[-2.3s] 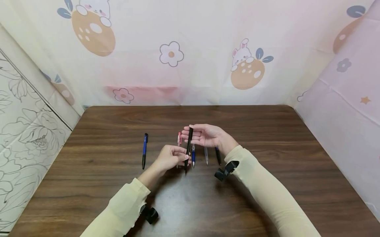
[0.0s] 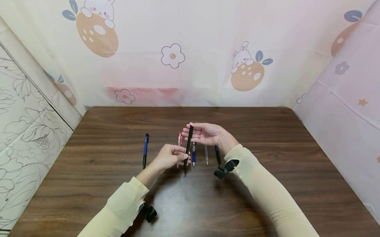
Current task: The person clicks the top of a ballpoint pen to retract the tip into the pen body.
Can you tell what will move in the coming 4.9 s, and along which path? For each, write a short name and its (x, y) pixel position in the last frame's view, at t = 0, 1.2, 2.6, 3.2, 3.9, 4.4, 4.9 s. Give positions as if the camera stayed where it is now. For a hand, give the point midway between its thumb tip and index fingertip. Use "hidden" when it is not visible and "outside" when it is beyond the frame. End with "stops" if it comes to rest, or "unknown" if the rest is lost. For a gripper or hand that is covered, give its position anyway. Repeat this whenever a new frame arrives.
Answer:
black ballpoint pen: (188, 148) (187, 146) (170, 149) (166, 148) (164, 151) stops
left hand: (194, 155) (191, 153) (174, 155) (170, 155) (168, 156) (168, 154) (177, 152)
right hand: (194, 125) (194, 123) (201, 129) (203, 132) (203, 134) stops

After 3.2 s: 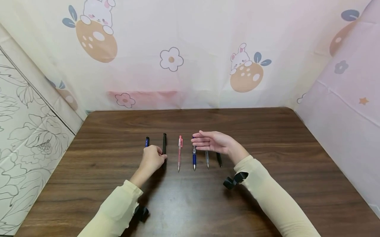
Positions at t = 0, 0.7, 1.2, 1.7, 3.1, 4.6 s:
left hand: (170, 158) (168, 158) (168, 157) (177, 154) (187, 156) (189, 154)

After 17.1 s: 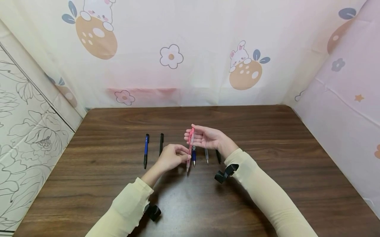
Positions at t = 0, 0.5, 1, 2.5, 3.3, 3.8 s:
pink ballpoint pen: (190, 150) (189, 150) (185, 151) (178, 150) stops
left hand: (196, 156) (194, 156) (191, 156) (184, 155) (182, 155) (184, 153)
right hand: (195, 128) (195, 128) (200, 130) (204, 134) stops

